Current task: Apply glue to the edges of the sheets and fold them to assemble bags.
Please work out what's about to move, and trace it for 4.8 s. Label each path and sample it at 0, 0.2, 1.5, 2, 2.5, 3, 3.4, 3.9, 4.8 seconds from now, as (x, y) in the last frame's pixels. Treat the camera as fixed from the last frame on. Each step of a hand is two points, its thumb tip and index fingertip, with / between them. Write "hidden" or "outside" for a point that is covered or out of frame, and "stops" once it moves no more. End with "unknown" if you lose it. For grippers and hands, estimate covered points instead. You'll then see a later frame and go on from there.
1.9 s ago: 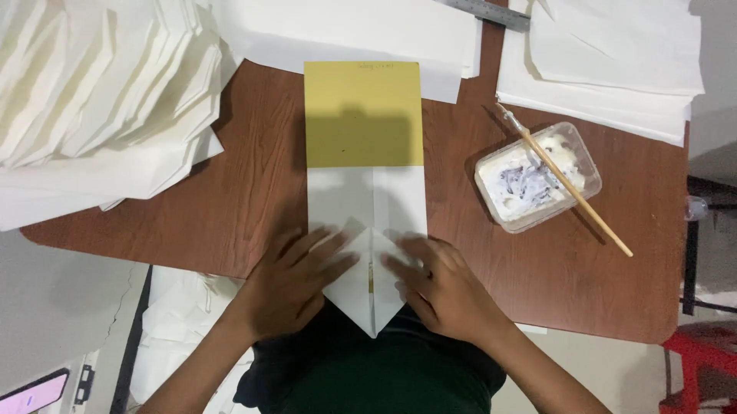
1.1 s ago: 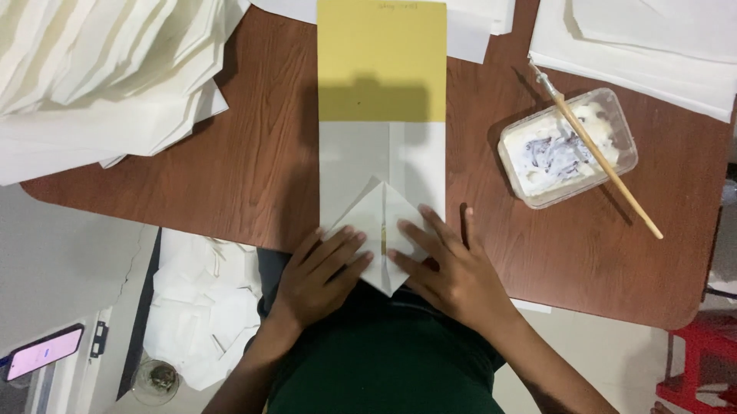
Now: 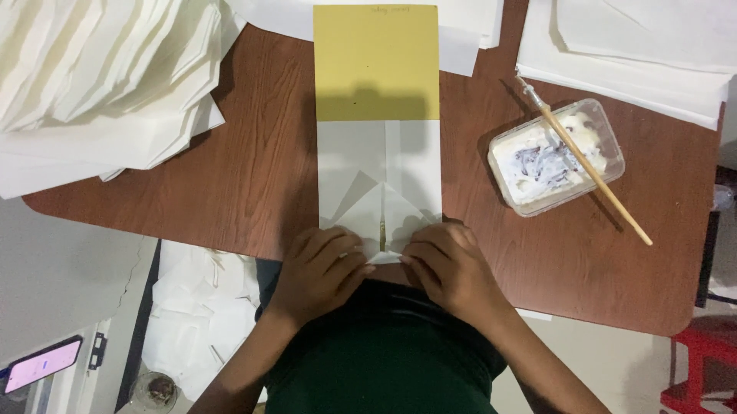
white paper bag with yellow card insert: (379, 147) (378, 149) (372, 152) (369, 159) (374, 163) (333, 168) stops
long wooden glue brush: (586, 162) (586, 162) (586, 162) (586, 162) (579, 158) (571, 155) (682, 146) (555, 258) (607, 241)
clear plastic glue tub: (556, 158) (556, 158) (556, 158) (556, 158) (556, 158) (508, 178) (490, 194) (478, 208) (485, 205)
left hand: (373, 263)/(366, 255) (367, 261)/(358, 259) (366, 262)/(367, 213) (369, 276)/(363, 220) (382, 275)/(369, 219) (449, 232)/(463, 188) (460, 231)/(476, 189) (441, 236)/(467, 134) (450, 232)/(467, 135)
right hand: (399, 255)/(403, 248) (404, 258)/(409, 252) (382, 270)/(382, 221) (354, 242)/(370, 190) (575, 168)/(587, 147) (589, 145)/(573, 145) (687, 144)/(626, 144) (526, 185)/(516, 189) (542, 185)/(523, 180)

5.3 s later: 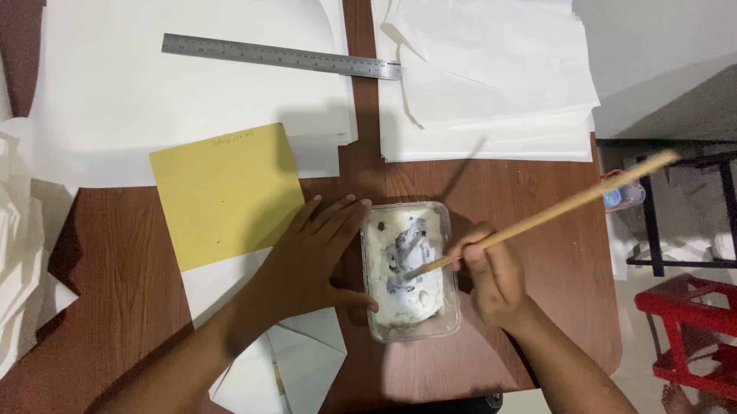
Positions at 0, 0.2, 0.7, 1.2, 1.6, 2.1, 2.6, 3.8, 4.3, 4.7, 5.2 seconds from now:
white paper bag with yellow card insert: (236, 276) (236, 276) (236, 276) (236, 276) (236, 276) (277, 280) (291, 282) (289, 281) (290, 282) (288, 280) (283, 278)
long wooden glue brush: (530, 222) (547, 299) (541, 255) (509, 209) (517, 184) (556, 192) (443, 355) (389, 409) (391, 377) (390, 375) (419, 363)
clear plastic glue tub: (410, 270) (409, 270) (409, 270) (410, 268) (418, 259) (435, 252) stops
left hand: (379, 310)/(370, 207) (379, 311)/(371, 207) (380, 307)/(371, 205) (378, 304)/(372, 204) (385, 296)/(376, 194) (293, 336)/(273, 314) (307, 328)/(299, 316) (303, 310)/(285, 315) (304, 315)/(288, 308) (300, 311)/(290, 314) (294, 312)/(290, 310)
right hand: (477, 248)/(455, 253) (466, 258)/(450, 259) (470, 260)/(450, 265) (458, 232)/(439, 241) (478, 198)/(469, 210) (527, 189)/(512, 194) (373, 360)/(364, 354) (344, 404)/(356, 381) (340, 376)/(362, 372) (341, 375)/(343, 372) (376, 359)/(369, 346)

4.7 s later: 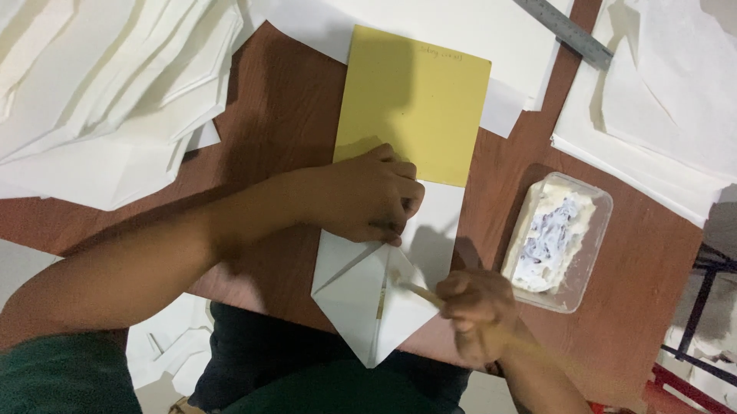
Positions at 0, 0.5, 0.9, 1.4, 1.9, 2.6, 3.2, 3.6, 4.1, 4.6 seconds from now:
long wooden glue brush: (501, 335) (518, 333) (591, 277) (577, 339) (582, 321) (434, 374) (536, 359) (519, 364) (559, 356) (599, 327)
left hand: (396, 241)/(383, 239) (397, 240)/(386, 236) (399, 240)/(386, 235) (394, 244)/(380, 234) (392, 243)/(371, 229) (393, 247)/(369, 233) (390, 245)/(377, 233) stops
right hand: (462, 316)/(448, 314) (481, 314)/(462, 300) (480, 281)/(459, 292) (478, 302)/(460, 293) (481, 286)/(467, 277) (383, 354)/(394, 337) (439, 310)/(433, 319) (457, 335)/(443, 318) (449, 315)/(437, 313) (481, 301)/(467, 294)

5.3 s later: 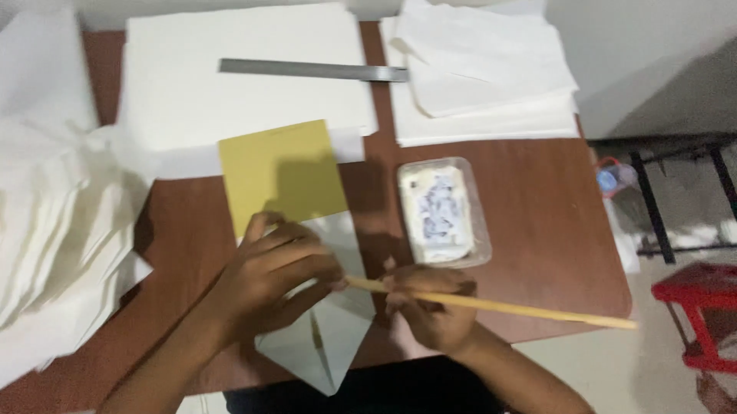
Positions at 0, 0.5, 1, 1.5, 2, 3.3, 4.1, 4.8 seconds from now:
white paper bag with yellow card insert: (302, 251) (302, 251) (302, 251) (302, 251) (287, 234) (280, 212) (282, 217) (286, 216)
long wooden glue brush: (478, 304) (442, 268) (458, 224) (451, 189) stops
left hand: (342, 279)/(333, 276) (364, 255)/(368, 244) (402, 168)/(413, 133) (282, 288)/(282, 278) (284, 278)/(287, 272) (284, 277)/(285, 279) (276, 291)/(293, 285) (304, 328)/(302, 290)
right hand: (394, 295)/(393, 297) (525, 309)/(499, 302) (494, 288)/(497, 287) (549, 293)/(553, 306) (337, 270)/(333, 259) (320, 249)/(316, 258) (328, 307)/(309, 289) (326, 332)/(306, 296)

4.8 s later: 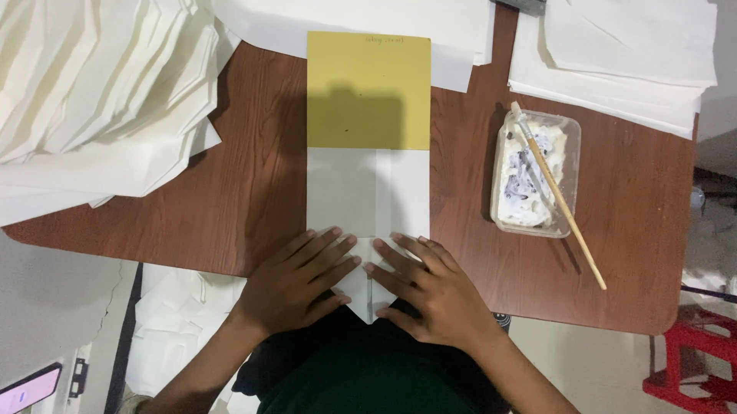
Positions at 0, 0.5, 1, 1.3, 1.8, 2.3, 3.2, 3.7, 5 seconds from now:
white paper bag with yellow card insert: (368, 177) (372, 177) (372, 178) (372, 179) (373, 180) (370, 192) (361, 132) (357, 153) (357, 153)
long wooden glue brush: (558, 194) (558, 194) (558, 194) (558, 194) (558, 194) (558, 194) (549, 187) (731, 176) (678, 168)
clear plastic glue tub: (537, 174) (537, 174) (537, 174) (537, 174) (537, 174) (537, 174) (537, 174) (537, 174) (547, 187)
left hand: (351, 297)/(359, 258) (354, 300)/(360, 264) (355, 289)/(350, 284) (354, 279)/(349, 281) (359, 282)/(357, 264) (310, 320)/(311, 338) (314, 212)/(309, 260) (371, 233)/(329, 243) (493, 253)/(499, 169)
right hand: (375, 309)/(366, 269) (393, 299)/(383, 270) (392, 284)/(395, 281) (390, 280)/(399, 280) (390, 285)/(395, 277) (391, 318)/(388, 284) (549, 192)/(557, 155) (652, 156)/(621, 163) (594, 179)/(580, 190)

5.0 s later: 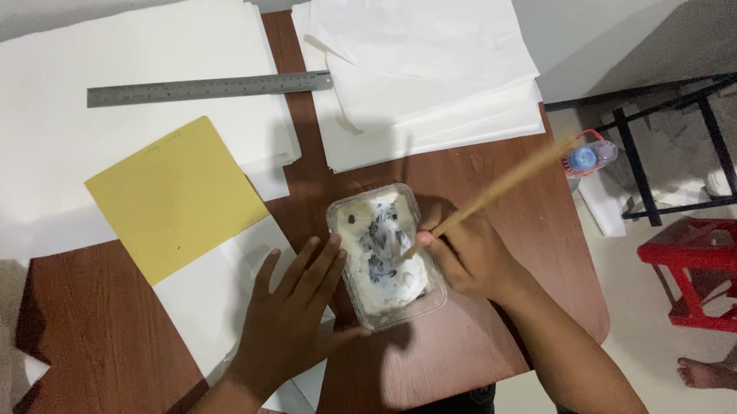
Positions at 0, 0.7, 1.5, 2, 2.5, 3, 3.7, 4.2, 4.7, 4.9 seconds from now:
white paper bag with yellow card insert: (230, 270) (230, 270) (245, 265) (246, 262) (246, 266) stops
long wooden glue brush: (489, 195) (523, 194) outside outside outside outside outside outside outside (415, 370)
left hand: (375, 328)/(343, 253) (367, 335)/(338, 262) (247, 401)/(251, 364) (249, 395)/(252, 362) (245, 400)/(252, 366) (245, 401)/(251, 366) (256, 405)/(250, 367) stops
right hand: (422, 235)/(423, 242) (455, 241)/(447, 245) outside outside outside outside/(337, 413) outside outside/(316, 413) outside/(351, 406) (349, 393)/(352, 388)

